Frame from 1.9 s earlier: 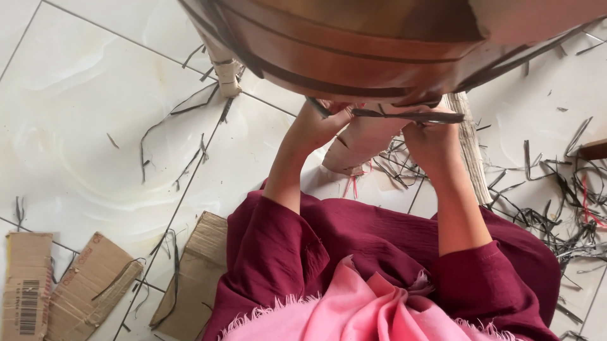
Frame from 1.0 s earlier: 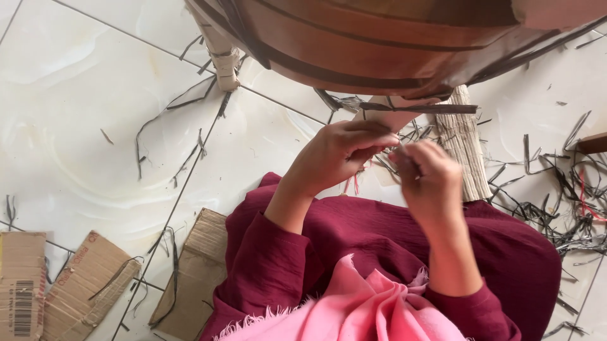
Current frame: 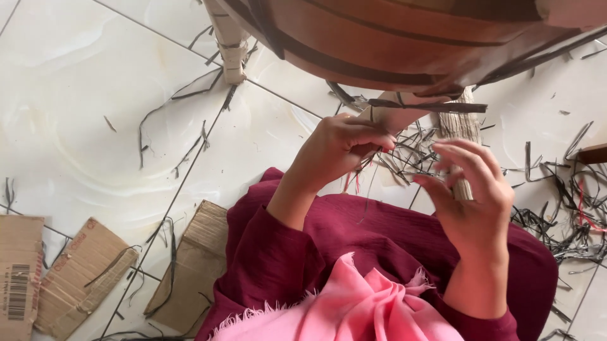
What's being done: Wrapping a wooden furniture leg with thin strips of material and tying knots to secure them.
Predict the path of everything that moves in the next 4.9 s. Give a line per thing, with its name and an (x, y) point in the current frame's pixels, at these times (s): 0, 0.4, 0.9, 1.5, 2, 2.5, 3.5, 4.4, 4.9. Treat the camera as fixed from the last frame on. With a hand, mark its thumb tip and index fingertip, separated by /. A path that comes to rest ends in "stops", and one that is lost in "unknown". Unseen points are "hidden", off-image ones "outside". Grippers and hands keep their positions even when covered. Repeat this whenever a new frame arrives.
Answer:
thin dark raffia strip: (368, 159) (357, 154) (370, 148) (382, 134) (379, 118) (379, 118) (368, 118) stops
left hand: (378, 152)/(390, 146) (377, 139)/(385, 145) (376, 145)/(382, 153) (365, 128)/(368, 130) (361, 100)/(370, 110) (371, 100)/(377, 119) (383, 125)/(391, 125) (351, 145)/(369, 102) (372, 138)/(345, 80)
right hand: (414, 177)/(436, 147) (389, 141)/(390, 145) (400, 142)/(394, 140) (422, 138)/(401, 155) (414, 140)/(417, 161) (411, 140)/(420, 162) (383, 132)/(391, 118) (398, 135)/(383, 134) (390, 129)/(383, 130)

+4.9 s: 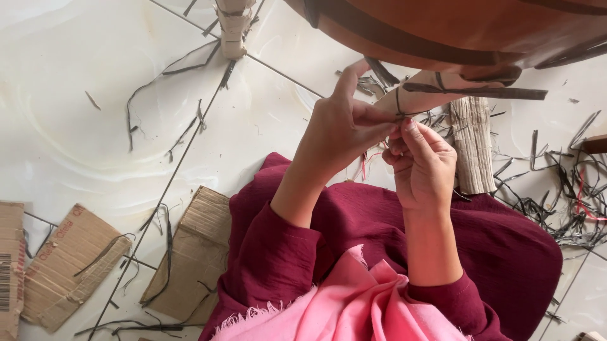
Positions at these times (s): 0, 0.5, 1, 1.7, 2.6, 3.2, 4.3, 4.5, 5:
thin dark raffia strip: (399, 114) (411, 115) (407, 115) (426, 112) stops
thin dark raffia strip: hidden hidden hidden (380, 146) (458, 135) (405, 125) (378, 110) (380, 118) (385, 117)
left hand: (395, 133)/(370, 65) (384, 107)/(362, 74) (380, 116)/(360, 94) (370, 169)/(356, 162) (357, 138)/(342, 129) (367, 120)/(370, 67) (380, 137)/(381, 134) (388, 141)/(388, 139) (387, 130)/(389, 126)
right hand: (413, 125)/(403, 124) (428, 134)/(425, 133) (448, 155)/(452, 142) (387, 158)/(388, 151) (464, 142)/(453, 132) (412, 113)/(405, 120) (408, 118)/(402, 116) (407, 124)/(405, 123) (408, 126)/(409, 123)

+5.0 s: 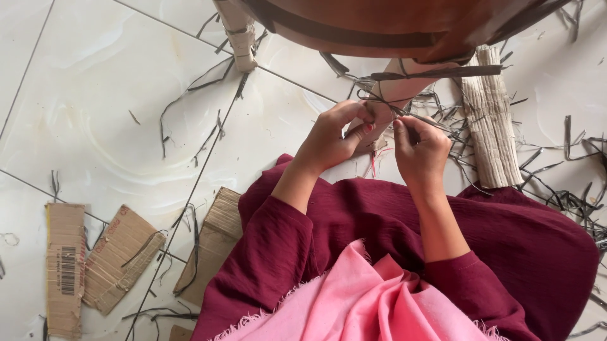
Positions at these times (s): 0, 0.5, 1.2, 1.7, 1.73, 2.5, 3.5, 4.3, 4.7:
thin dark raffia strip: (372, 116) (388, 141) (373, 131) (374, 124) stops
left hand: (373, 126)/(373, 123) (382, 139)/(391, 135) (376, 127)/(378, 122) (355, 127)/(351, 142) (363, 131)/(359, 142) (352, 91)/(364, 102) (380, 119)/(376, 122) (375, 123)/(377, 123) (376, 129)/(380, 121)
right hand: (398, 122)/(398, 119) (383, 150)/(381, 150) (392, 135)/(377, 138) (383, 142)/(379, 143) (383, 142)/(378, 143) (370, 141)/(372, 145) (390, 133)/(389, 142) (395, 137)/(389, 123) (382, 130)/(383, 128)

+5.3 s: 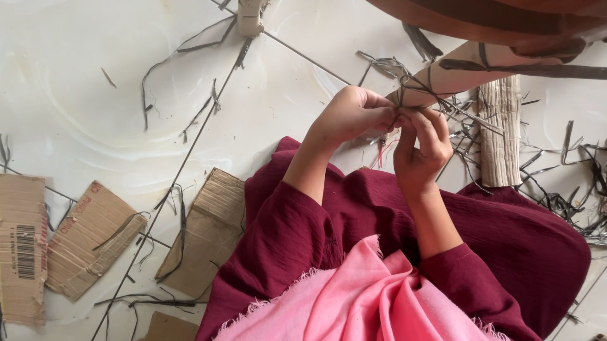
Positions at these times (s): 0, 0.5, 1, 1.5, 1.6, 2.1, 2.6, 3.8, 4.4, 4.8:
thin dark raffia strip: (398, 108) (402, 107) (401, 105) (407, 107) (405, 107) (423, 127) stops
frayed dark raffia strands: hidden hidden hidden hidden hidden hidden hidden (423, 154) (395, 169) (408, 158)
left hand: (395, 115)/(400, 113) (393, 116)/(400, 113) (400, 116)/(399, 111) (405, 101)/(393, 101) (404, 100)/(393, 101) (372, 178)/(363, 178) (390, 184)/(366, 174) (388, 209)/(383, 199) (389, 192)/(394, 165) (381, 191)/(389, 175)
right hand: (406, 112)/(400, 111) (400, 109)/(402, 110) (412, 110)/(404, 114) (427, 112)/(427, 115) (425, 116)/(424, 116) (424, 221)/(430, 216) (382, 200)/(386, 195) (427, 165)/(434, 147) (395, 191)/(394, 193) (433, 167)/(434, 154)

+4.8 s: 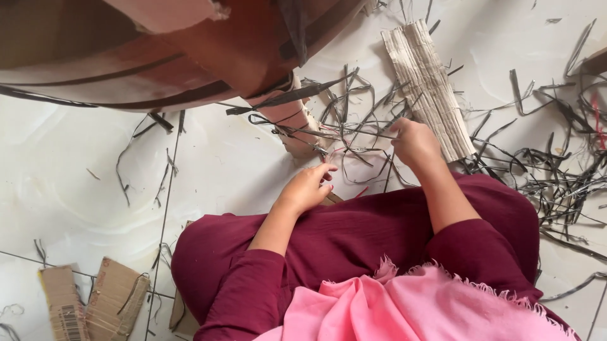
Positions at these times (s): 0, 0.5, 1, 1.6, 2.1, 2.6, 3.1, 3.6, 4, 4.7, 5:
frayed dark raffia strands: (368, 144) (347, 155) (332, 158) (356, 146) (355, 159) (332, 154) (311, 156) (350, 167) hidden hidden hidden
left hand: (329, 188)/(336, 170) (333, 189)/(340, 167) (332, 170)/(339, 170) (268, 159)/(278, 158) (324, 172)/(330, 160) (310, 140)/(322, 143) (297, 147)/(305, 146) (339, 184)/(342, 182) (372, 213)/(378, 185) (476, 277)/(492, 279) (466, 276)/(480, 280)
right hand: (395, 144)/(393, 131) (367, 162)/(366, 166) (327, 178)/(325, 175) (380, 151)/(376, 158) (385, 137)/(377, 146) (362, 164)/(359, 175) (395, 132)/(402, 115) (378, 189)/(381, 187) (437, 213)/(441, 198) (491, 248)/(500, 243) (465, 207)/(470, 209)

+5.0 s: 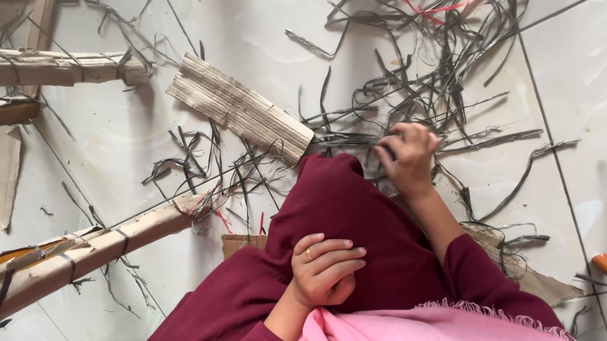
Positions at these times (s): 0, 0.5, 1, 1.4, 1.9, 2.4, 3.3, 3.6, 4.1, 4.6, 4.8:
wide dark raffia strip: (360, 140) (456, 157) (338, 213) (329, 236) (328, 239) (191, 275) (148, 264) stops
dark raffia strip: hidden hidden (356, 151) (361, 140) (397, 157) (191, 252) (208, 154) (158, 216) (128, 224) (144, 224) (139, 222)
left hand: (351, 265)/(364, 261) (349, 259)/(362, 256) (344, 253)/(355, 259) (338, 257)/(346, 268) (330, 266)/(351, 263) (177, 294)/(196, 292) (151, 265)/(142, 248) (135, 264)/(124, 250) (131, 260)/(126, 253) (133, 238)/(146, 237) (129, 241)/(150, 240)
right hand: (376, 146)/(382, 144) (455, 172)/(463, 176) (379, 276)/(379, 258) (369, 150)/(370, 136) (410, 141)/(403, 142) (230, 233)/(228, 233) (207, 154)/(212, 146) (149, 211)/(146, 205) (117, 200)/(105, 206) (139, 198)/(143, 198) (151, 208)/(153, 210)

